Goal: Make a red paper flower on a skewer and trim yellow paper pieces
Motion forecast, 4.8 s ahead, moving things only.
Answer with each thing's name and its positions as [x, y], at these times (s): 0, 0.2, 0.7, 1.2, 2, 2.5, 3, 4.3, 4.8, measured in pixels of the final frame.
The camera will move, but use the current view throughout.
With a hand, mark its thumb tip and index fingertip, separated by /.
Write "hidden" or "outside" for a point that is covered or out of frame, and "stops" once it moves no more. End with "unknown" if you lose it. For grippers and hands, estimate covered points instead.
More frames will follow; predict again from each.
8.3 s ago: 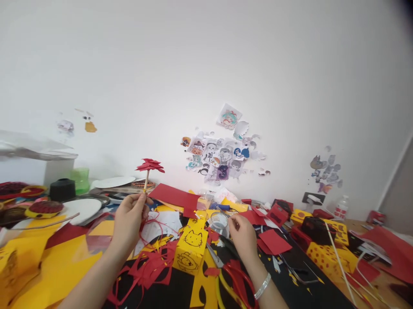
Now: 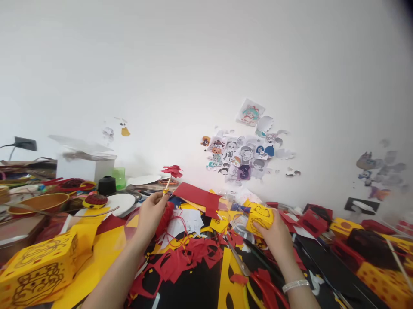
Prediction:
red paper flower on a skewer: [172, 173] [173, 173] [165, 177] [205, 186] [215, 198] [221, 203] [219, 202] [244, 208] [240, 205]
yellow paper box with cat drawings: [260, 220] [274, 220] [289, 228] stops
narrow red paper strip: hidden hidden hidden hidden hidden hidden [238, 225] [246, 219] [244, 215]
left hand: [170, 196]/[170, 198] [171, 195]/[170, 200] [160, 197]/[156, 203] [197, 208]/[196, 215] [207, 222]/[202, 234] [220, 233]/[211, 233] [216, 231]/[210, 233] [239, 223]/[241, 218] [234, 222]/[240, 215]
right hand: [259, 222]/[271, 211] [271, 221]/[287, 212] [256, 220]/[253, 218] [246, 233]/[242, 230] [248, 222]/[242, 222] [230, 234]/[227, 236] [242, 221]/[239, 223] [261, 225]/[246, 219] [251, 218]/[245, 215]

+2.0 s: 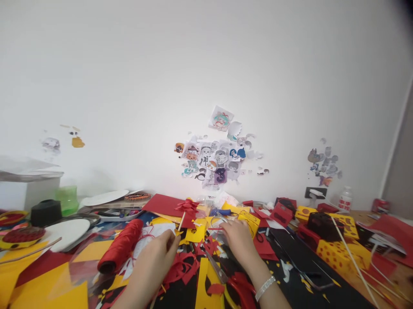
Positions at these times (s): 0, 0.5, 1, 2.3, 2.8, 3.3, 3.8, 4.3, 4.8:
red paper flower on a skewer: [187, 208] [194, 212] [192, 211] [211, 213] [207, 211] [203, 197] [199, 191] [200, 189] [204, 192]
narrow red paper strip: hidden hidden [211, 232] [213, 225] [210, 220] [206, 206] [202, 201] stops
left hand: [178, 236]/[171, 251] [194, 245]/[184, 248] [190, 243]/[183, 248] [206, 230]/[209, 224] [201, 230]/[208, 221] [196, 213]/[203, 206] [190, 209]/[199, 200] [189, 211]/[200, 200] [195, 219]/[209, 209]
right hand: [223, 227]/[218, 228] [205, 244]/[202, 247] [215, 227]/[212, 230] [226, 227]/[214, 224] [217, 223]/[212, 220] [215, 204]/[208, 206] [210, 201]/[202, 199] [215, 201]/[208, 197] [217, 209]/[205, 203]

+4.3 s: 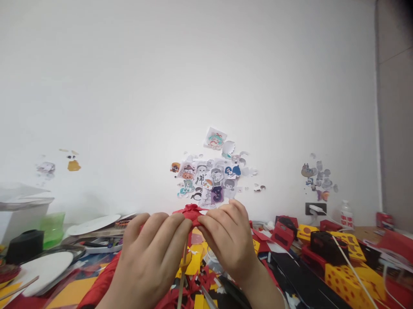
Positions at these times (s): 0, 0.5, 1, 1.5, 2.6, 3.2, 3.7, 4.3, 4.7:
red paper flower on a skewer: [191, 213] [195, 216] [192, 214] [196, 218] [198, 211] [181, 200] stops
narrow red paper strip: [195, 222] [195, 224] [197, 222] [199, 228] [205, 216] [201, 222] [200, 215] [205, 208] [195, 215]
left hand: [179, 236]/[191, 225] [184, 244]/[199, 233] [184, 241]/[195, 225] [187, 240]/[196, 228] [198, 225]/[180, 209] [190, 212]/[169, 196] [190, 213]/[174, 198] [190, 212]/[175, 198] [189, 214]/[173, 191]
right hand: [206, 224]/[199, 221] [207, 233]/[196, 227] [210, 224]/[201, 222] [209, 232]/[198, 226] [214, 222]/[203, 215] [218, 225]/[206, 217] [221, 217]/[210, 215] [218, 211]/[210, 210] [208, 218]/[201, 218]

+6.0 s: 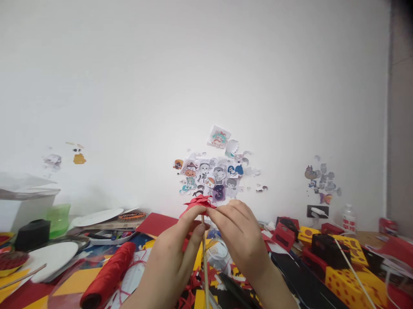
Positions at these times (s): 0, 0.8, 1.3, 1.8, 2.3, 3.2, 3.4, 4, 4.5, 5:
red paper flower on a skewer: [201, 203] [201, 206] [200, 208] [199, 210] [202, 209] [199, 212] [201, 212] [201, 214] [201, 211] [207, 202]
narrow red paper strip: [207, 212] [200, 219] [203, 220] [204, 219] [205, 218] [204, 219] [204, 219] [204, 222] [203, 216] [212, 207]
left hand: [201, 226]/[206, 210] [201, 225]/[206, 214] [201, 224]/[205, 221] [197, 228]/[202, 217] [192, 232]/[201, 217] [188, 228]/[200, 223] [184, 228]/[197, 222] [184, 236]/[201, 229] [192, 236]/[206, 229] [211, 222]/[202, 211]
right hand: [217, 221]/[205, 210] [214, 219]/[204, 219] [213, 222]/[205, 218] [215, 222]/[207, 219] [217, 225]/[206, 217] [216, 225]/[207, 217] [218, 225]/[208, 218] [215, 226]/[206, 220] [213, 226]/[204, 221] [224, 211]/[214, 204]

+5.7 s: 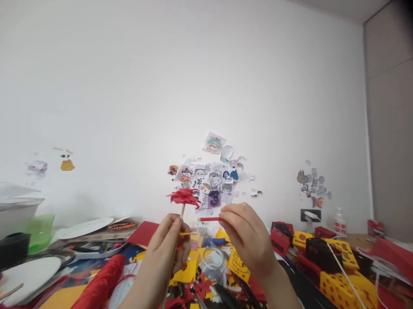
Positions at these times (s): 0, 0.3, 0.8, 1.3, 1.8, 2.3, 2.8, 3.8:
red paper flower on a skewer: [185, 199] [194, 203] [202, 207] [199, 209] [200, 212] [198, 215] [199, 218] [195, 213]
narrow red paper strip: [210, 219] [209, 220] [199, 222] [200, 215] [198, 218] [193, 225] [194, 230] [194, 231]
left hand: [185, 216]/[186, 229] [190, 222]/[187, 234] [200, 228]/[193, 241] [199, 234]/[187, 235] [199, 235]/[190, 223] [193, 229]/[186, 217] [199, 235]/[195, 225] [196, 237]/[200, 223]
right hand: [224, 222]/[216, 219] [222, 224]/[216, 220] [215, 225]/[209, 222] [219, 224]/[208, 208] [218, 223]/[205, 210] [212, 225]/[200, 218] [207, 229]/[199, 224] [205, 231]/[198, 231]

